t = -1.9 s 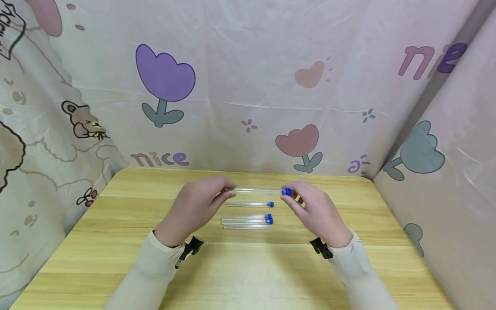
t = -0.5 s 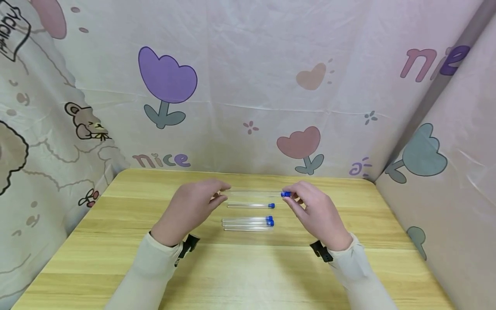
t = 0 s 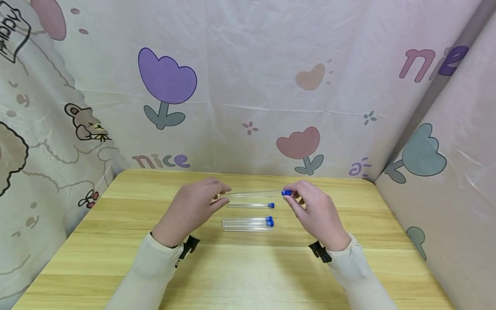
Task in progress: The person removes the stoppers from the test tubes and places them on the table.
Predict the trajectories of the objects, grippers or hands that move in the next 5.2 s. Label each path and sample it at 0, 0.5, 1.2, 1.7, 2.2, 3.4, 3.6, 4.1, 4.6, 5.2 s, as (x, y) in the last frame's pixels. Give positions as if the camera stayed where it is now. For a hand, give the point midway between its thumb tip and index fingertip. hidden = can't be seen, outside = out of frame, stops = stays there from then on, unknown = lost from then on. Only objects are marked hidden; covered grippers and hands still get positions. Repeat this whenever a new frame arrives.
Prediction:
blue stopper: (287, 193) (287, 192) (285, 194) (283, 198) (282, 199) (279, 204) (279, 204) (282, 200) stops
right hand: (280, 197) (279, 198) (277, 199) (276, 203) (276, 205) (271, 209) (272, 209) (274, 204) stops

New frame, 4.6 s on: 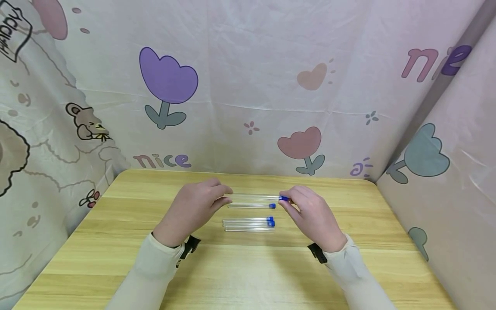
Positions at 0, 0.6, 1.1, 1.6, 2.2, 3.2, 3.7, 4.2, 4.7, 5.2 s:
clear test tube: (255, 197) (255, 197) (254, 199) (254, 201) (254, 203) (250, 220) (251, 228) stops
left hand: (225, 201) (226, 202) (226, 205) (225, 209) (228, 211) (226, 224) (230, 238) (232, 235) (233, 233) (235, 228)

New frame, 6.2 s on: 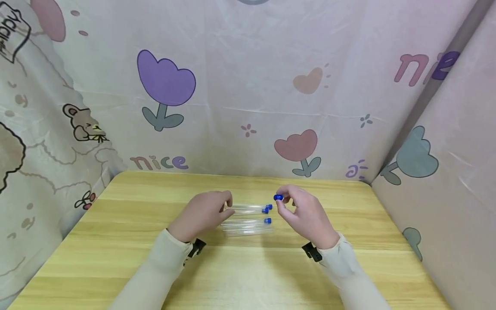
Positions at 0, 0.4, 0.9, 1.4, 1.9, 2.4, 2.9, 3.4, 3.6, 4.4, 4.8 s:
blue stopper: (278, 197) (283, 200) (292, 208) (288, 210) (287, 212) (287, 212) (287, 212) (287, 212) hidden hidden hidden
left hand: (227, 214) (223, 212) (224, 214) (222, 214) (222, 210) (221, 204) (220, 206) (221, 210) (222, 213) (220, 224) (217, 223)
right hand: (273, 201) (279, 202) (286, 210) (284, 212) (283, 205) (272, 212) (280, 219) (274, 217) (271, 219) (270, 223) (274, 218)

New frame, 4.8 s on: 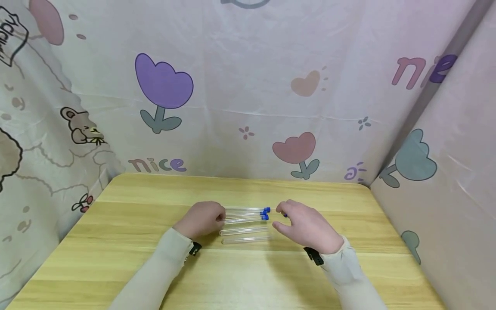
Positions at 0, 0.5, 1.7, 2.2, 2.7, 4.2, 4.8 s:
clear test tube: (243, 220) (246, 211) (250, 198) stops
blue stopper: (265, 217) (272, 207) (278, 197) stops
left hand: (214, 225) (212, 217) (217, 203) stops
right hand: (271, 221) (268, 212) (269, 201) stops

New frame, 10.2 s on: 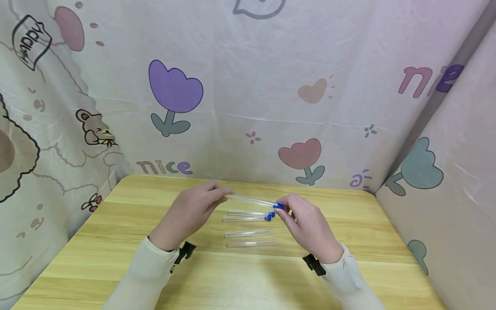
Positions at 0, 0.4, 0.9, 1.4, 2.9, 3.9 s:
left hand: (224, 199) (224, 200) (222, 199) (222, 200) (223, 204) (221, 212)

